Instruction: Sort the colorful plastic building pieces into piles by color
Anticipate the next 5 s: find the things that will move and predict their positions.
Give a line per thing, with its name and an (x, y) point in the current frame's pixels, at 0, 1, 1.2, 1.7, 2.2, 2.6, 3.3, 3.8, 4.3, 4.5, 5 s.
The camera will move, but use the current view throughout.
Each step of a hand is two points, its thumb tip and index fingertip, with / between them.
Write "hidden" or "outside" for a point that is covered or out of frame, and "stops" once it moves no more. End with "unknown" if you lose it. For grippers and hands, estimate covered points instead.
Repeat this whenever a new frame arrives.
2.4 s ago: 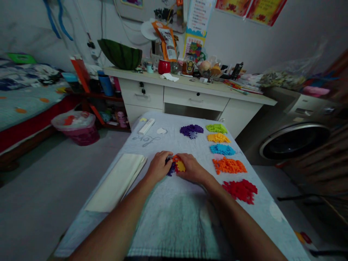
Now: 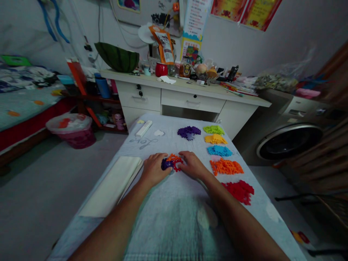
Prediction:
orange plastic building piece: (174, 159) (204, 151) (226, 155) (228, 164) hidden hidden hidden hidden hidden hidden hidden
red square frame piece: (177, 166) (177, 166) (177, 166) (177, 166) (177, 166) (183, 170) (190, 167) (246, 185) (251, 193) hidden hidden
purple plastic building piece: (167, 164) (171, 164) (172, 165) (172, 165) stops
left hand: (170, 167)/(169, 156) (172, 170)/(172, 159) (174, 170)/(173, 160) (174, 170)/(173, 160) (174, 171)/(174, 161) (173, 172)/(174, 161) (173, 172)/(174, 161) (174, 173)/(175, 163) (173, 174)/(174, 162) (172, 175)/(172, 160) (170, 174)/(170, 160)
right hand: (180, 165)/(178, 155) (210, 155)/(207, 151) (227, 160)/(225, 154) (231, 166)/(229, 162) (193, 172)/(190, 160) (184, 174)/(182, 160) (191, 171)/(191, 158) (245, 187)/(242, 175) (243, 189)/(240, 176) (217, 181)/(213, 168) (176, 172)/(174, 161)

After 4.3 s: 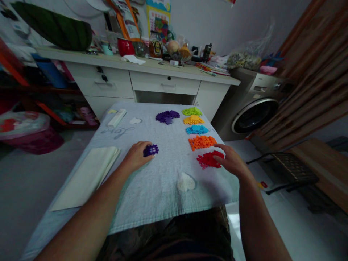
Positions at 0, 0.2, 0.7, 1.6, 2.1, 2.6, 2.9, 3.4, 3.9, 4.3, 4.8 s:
purple plastic building piece: (152, 149) (152, 150) (152, 149) (163, 141) (167, 116) (164, 116) hidden hidden hidden hidden hidden
purple plastic building piece: hidden hidden (144, 152) (147, 147) (145, 144) (147, 148) (145, 148) (147, 147) (166, 115) (167, 112) hidden
left hand: (153, 155)/(153, 145) (151, 157)/(151, 144) (149, 156)/(148, 144) (144, 141)/(146, 140) (145, 145)/(146, 140) (143, 143)/(144, 138) (136, 141)/(138, 137) (137, 141)/(138, 137) (137, 141)/(139, 137) (138, 141)/(139, 138) (140, 142)/(141, 138)
right hand: (214, 156)/(212, 146) (191, 153)/(187, 143) (155, 153)/(152, 144) (164, 146)/(165, 138) (168, 117)/(168, 115) (165, 118)/(164, 115) (148, 152)/(145, 141) (150, 149)/(149, 144) (166, 118)/(167, 117) (171, 113)/(170, 111) (154, 148)/(151, 144)

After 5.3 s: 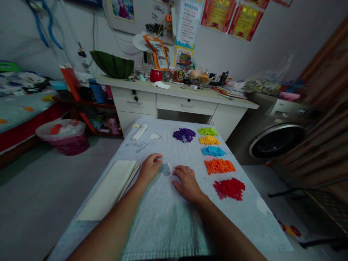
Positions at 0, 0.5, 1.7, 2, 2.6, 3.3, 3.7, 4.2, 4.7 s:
pile of red building pieces: (229, 188) (229, 188) (229, 188) (231, 189) (225, 190) (212, 182) (187, 163) (187, 166) (186, 162)
pile of orange building pieces: (220, 166) (220, 166) (220, 166) (220, 166) (220, 166) (220, 166) (220, 166) (217, 166) (211, 166)
left hand: (162, 161)/(163, 157) (162, 161)/(163, 158) (165, 164)/(166, 162) (171, 170)/(172, 167) (205, 213)/(211, 188) (209, 191)/(207, 174) (178, 165)/(177, 153) (181, 173)/(180, 157) (180, 163)/(173, 154)
right hand: (174, 183)/(172, 175) (177, 179)/(175, 174) (225, 164)/(225, 161) (229, 178)/(235, 173) (224, 179)/(227, 175) (205, 169)/(202, 169) (190, 152)/(187, 150) (226, 157)/(229, 156) (215, 160)/(218, 156)

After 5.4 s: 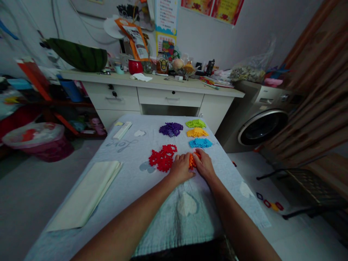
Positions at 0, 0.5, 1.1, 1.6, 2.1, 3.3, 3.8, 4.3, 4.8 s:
pile of orange building pieces: (192, 159) (178, 156) (160, 158) (161, 158) (158, 158) (154, 164) (154, 162) (153, 161) (156, 163)
pile of blue building pieces: (200, 143) (200, 143) (200, 143) (200, 143) (196, 143) (171, 153) (174, 152) (174, 153) (169, 151)
left hand: (194, 174)/(192, 157) (181, 165)/(176, 146) (154, 157)/(152, 146) (159, 160)/(157, 155) (161, 163)/(162, 158) (165, 165)/(159, 151) (168, 169)/(167, 162) (173, 168)/(173, 158) (163, 159)/(162, 147)

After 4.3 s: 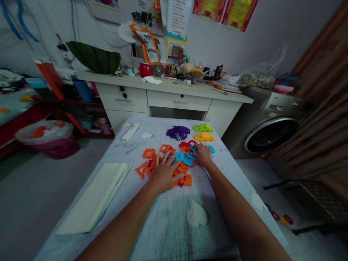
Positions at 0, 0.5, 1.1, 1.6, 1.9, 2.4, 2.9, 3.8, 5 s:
pile of orange building pieces: (167, 167) (172, 170) (177, 174) stops
pile of blue building pieces: (184, 158) (180, 156) (180, 156) (163, 162) (162, 160) (164, 159) (175, 156) stops
small bunch of blue building pieces: (210, 150) (210, 150) (203, 152) (174, 153) (171, 156) hidden hidden hidden hidden
pile of yellow building pieces: (204, 137) (204, 137) (204, 137) (204, 137) (204, 137) (204, 137) (202, 136) (205, 144) (170, 160)
left hand: (182, 174)/(182, 163) (172, 163)/(171, 151) (173, 164)/(167, 156) (155, 154)/(157, 151) (156, 159)/(158, 152) (159, 157)/(157, 156) (154, 154)/(154, 150) (156, 156)/(156, 150) (169, 166)/(170, 159)
right hand: (195, 152)/(193, 147) (195, 148)/(194, 143) (203, 156)/(202, 148) (178, 158)/(176, 148) (170, 166)/(169, 161) (174, 163)/(171, 163) (204, 134)/(209, 132) (203, 156)/(206, 147) (199, 141)/(202, 135)

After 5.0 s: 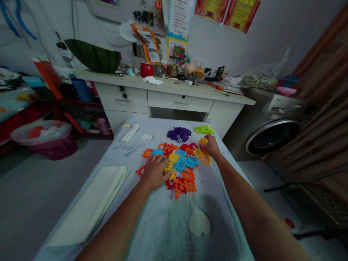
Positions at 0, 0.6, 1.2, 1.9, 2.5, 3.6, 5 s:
pile of purple building pieces: (179, 134) (179, 134) (179, 134) (179, 134) (179, 134) (176, 134) (164, 169)
left hand: (171, 170)/(171, 162) (163, 161)/(161, 151) (181, 186)/(182, 170) (161, 165)/(161, 156) (155, 157)/(155, 149) (157, 160)/(153, 152) (162, 160)/(159, 153)
right hand: (201, 144)/(204, 138) (182, 155)/(180, 152) (199, 155)/(201, 155) (173, 157)/(171, 155) (187, 151)/(189, 152) (180, 140)/(181, 132) (171, 141)/(173, 134)

